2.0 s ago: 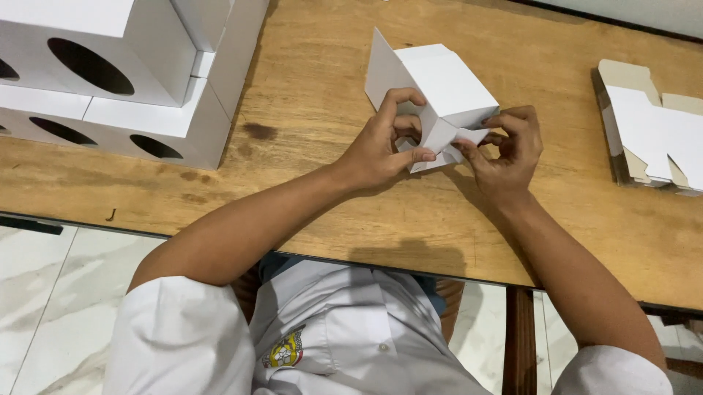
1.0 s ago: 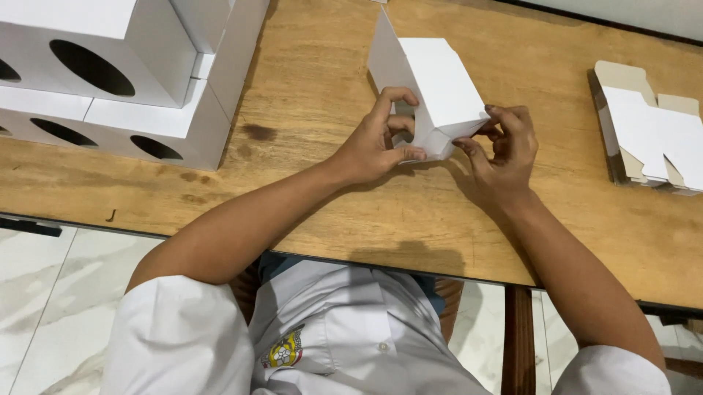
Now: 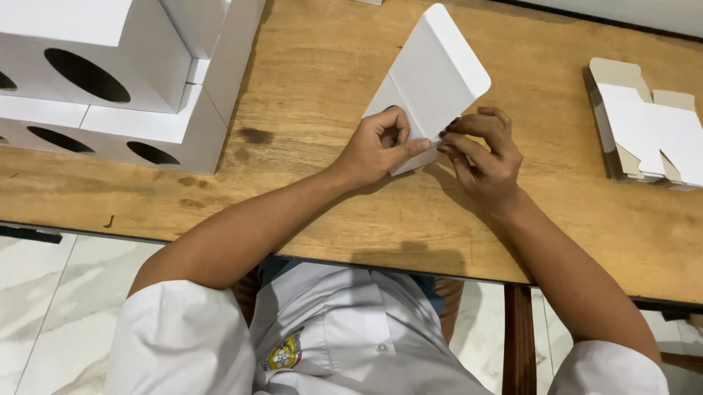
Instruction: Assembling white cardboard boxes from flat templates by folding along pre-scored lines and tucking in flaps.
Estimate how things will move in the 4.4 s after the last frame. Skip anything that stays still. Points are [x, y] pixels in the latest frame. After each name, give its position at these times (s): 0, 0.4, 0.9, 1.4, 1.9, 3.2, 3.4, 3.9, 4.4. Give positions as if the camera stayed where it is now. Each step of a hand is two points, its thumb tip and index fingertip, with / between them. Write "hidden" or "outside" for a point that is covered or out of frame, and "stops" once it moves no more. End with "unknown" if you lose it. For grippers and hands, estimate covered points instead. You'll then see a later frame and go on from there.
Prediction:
white cardboard box with oval window: [423, 110] [422, 110] [435, 130] [459, 125] [469, 121] [458, 107] [460, 108] [458, 112] [456, 145]
left hand: [430, 145]/[403, 145] [431, 149]/[408, 147] [420, 136]/[398, 132] [471, 108]/[468, 125] [469, 91]/[464, 103] [463, 147]/[451, 145] [463, 149]/[451, 145] [436, 123]/[435, 87] [443, 174]/[442, 85]
right hand: [439, 144]/[443, 137] [446, 141]/[445, 148] [457, 149]/[459, 130] [520, 112]/[525, 71] [521, 143]/[505, 120] [486, 132]/[483, 138] [491, 130]/[487, 136] [494, 130]/[512, 109] [481, 182]/[470, 141]

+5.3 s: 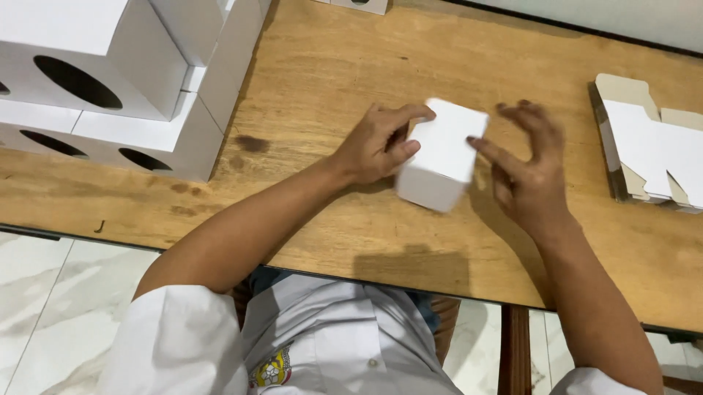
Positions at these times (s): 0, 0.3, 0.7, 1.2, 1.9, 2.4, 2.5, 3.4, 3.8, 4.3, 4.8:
white cardboard box with oval window: [443, 154] [453, 160] [422, 112] [286, 3] outside outside stops
white cardboard box with oval window: [652, 146] [652, 146] [652, 146] [652, 146] [652, 146] [652, 146] [652, 146] [520, 48] [401, 185] [490, 115] [433, 130]
left hand: [417, 145]/[435, 112] [431, 155]/[421, 129] [408, 125]/[415, 110] [289, 58]/outside [311, 23]/outside [399, 47]/[405, 20] [456, 76]/[466, 50] [457, 73]/[429, 26] [392, 134]/[422, 108] [409, 194]/[399, 63] [413, 171]/[408, 90]
right hand: [495, 147]/[472, 136] [500, 171]/[488, 142] [459, 146]/[479, 101] [342, 40]/[350, 14] outside [402, 32]/[389, 10] [457, 63]/[454, 42] [583, 84]/[617, 32] [416, 215]/[404, 141] [490, 128]/[599, 90] [451, 161]/[489, 165]

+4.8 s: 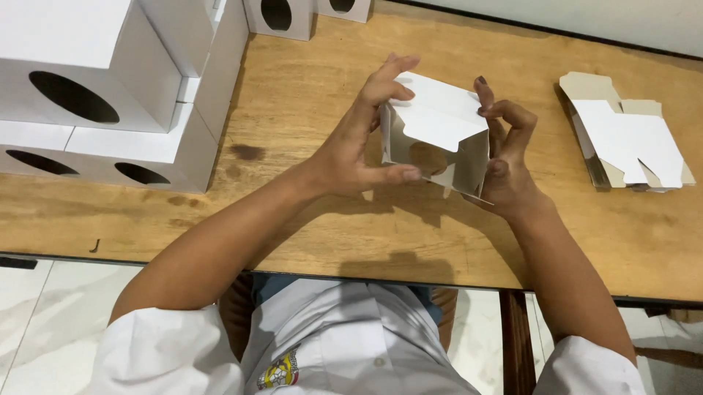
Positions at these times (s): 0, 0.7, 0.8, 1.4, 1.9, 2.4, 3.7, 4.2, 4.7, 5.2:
white cardboard box with oval window: [436, 134] [424, 127] [422, 128] [424, 135] [423, 139] [422, 141] [406, 103] [405, 106] [407, 104] [412, 112]
left hand: [419, 174]/[411, 98] [393, 127]/[377, 113] [387, 122]/[376, 114] [398, 148]/[414, 130] [415, 163]/[436, 145] [397, 150]/[399, 133] [407, 150]/[399, 122] [403, 155]/[395, 123] [397, 132]/[384, 113] [386, 118]/[387, 122]
right hand: [451, 162]/[493, 164] [453, 184]/[488, 160] [463, 173]/[483, 163] [433, 165]/[435, 135] [450, 141]/[486, 135] [429, 176]/[402, 174] [435, 147]/[452, 143] [426, 151]/[440, 144] [428, 147]/[428, 146] [417, 154]/[440, 136]

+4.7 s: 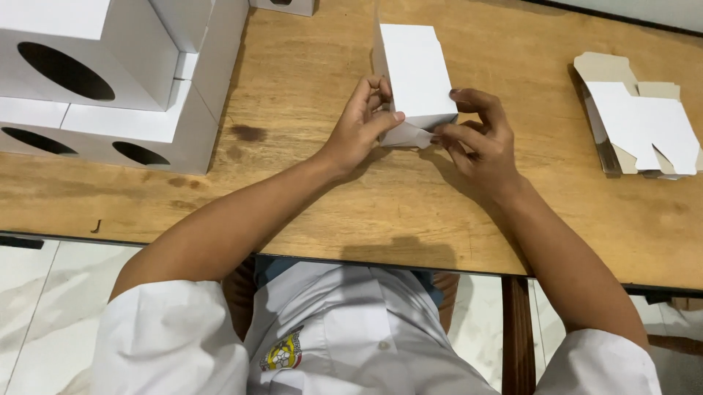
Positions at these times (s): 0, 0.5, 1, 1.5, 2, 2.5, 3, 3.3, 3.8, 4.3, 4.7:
white cardboard box with oval window: [415, 82] [421, 90] [426, 98] [422, 115] [408, 138] [402, 145] [403, 143] [404, 144] [402, 143] [407, 144] [408, 145]
left hand: [404, 112]/[391, 92] [394, 97]/[394, 101] [424, 158]/[397, 141] [394, 117]/[406, 110] [389, 98]/[407, 85] [392, 150]/[397, 118] [391, 180]/[400, 87] [394, 175]/[408, 103] [393, 179]/[410, 103] [394, 179]/[412, 101] [397, 192]/[418, 103]
right hand: [436, 129]/[436, 127] [424, 136]/[449, 117] [443, 134]/[455, 110] [438, 151]/[445, 124] [453, 138]/[434, 136] [456, 184]/[446, 130] [451, 147]/[444, 126] [435, 150]/[435, 144] [430, 149]/[441, 153] [405, 154]/[422, 146] [405, 155]/[407, 156]

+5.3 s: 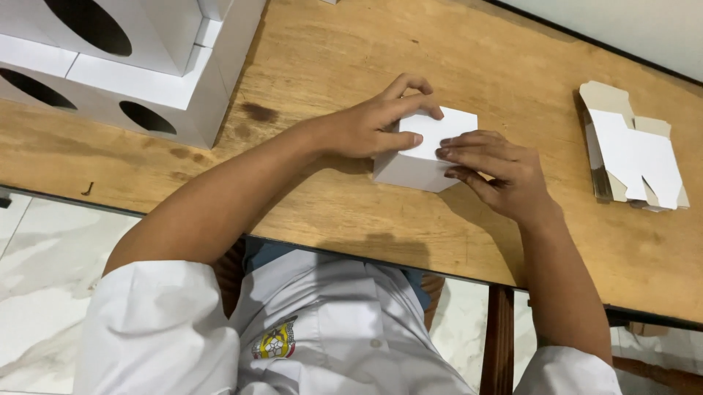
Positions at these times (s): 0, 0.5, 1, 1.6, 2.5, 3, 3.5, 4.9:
white cardboard box with oval window: [426, 148] [437, 156] [431, 130] outside outside stops
white cardboard box with oval window: [633, 150] [633, 150] [633, 150] [633, 150] [643, 142] [607, 79] [475, 112] [487, 108]
left hand: [419, 142]/[440, 119] [418, 117]/[412, 117] [412, 139]/[423, 107] [356, 50]/outside [519, 137]/[542, 119] [570, 102]/[546, 49] [432, 85]/[435, 27] [445, 148]/[456, 69]
right hand: [446, 169]/[442, 157] [518, 117]/[501, 109] [454, 151]/[462, 121] outside [584, 129]/[602, 120] [673, 107]/[648, 113] [482, 161]/[524, 66] [516, 124]/[523, 75]

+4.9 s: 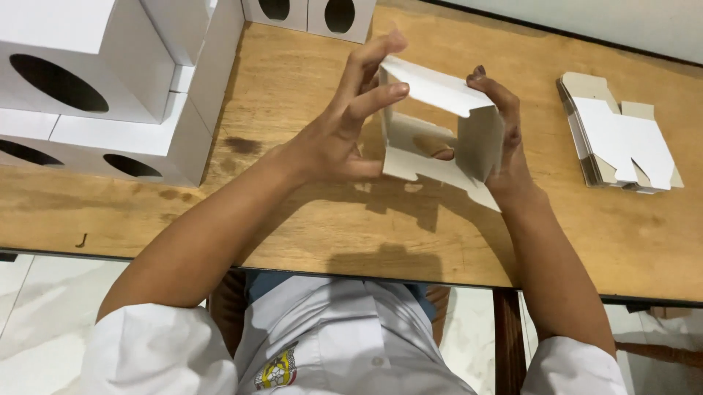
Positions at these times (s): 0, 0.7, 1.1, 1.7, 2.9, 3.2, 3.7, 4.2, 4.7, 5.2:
white cardboard box with oval window: [439, 129] [433, 126] [415, 128] [422, 130] [394, 125] [421, 107] [411, 88] [415, 80] [406, 81] [406, 80]
left hand: [415, 165]/[405, 97] [403, 136]/[394, 121] [378, 121]/[397, 103] [411, 137]/[419, 88] [399, 116]/[397, 84] [419, 130]/[384, 86] [407, 122]/[384, 82] [408, 132]/[411, 103] [407, 135]/[412, 113] [408, 134]/[410, 105]
right hand: [479, 136]/[480, 87] [461, 171]/[493, 122] [465, 214]/[457, 151] [469, 128]/[472, 111] [451, 127]/[441, 114] [492, 110]/[496, 97] [444, 153]/[462, 120] [441, 131]/[465, 126] [433, 135]/[470, 133] [433, 133]/[460, 134]

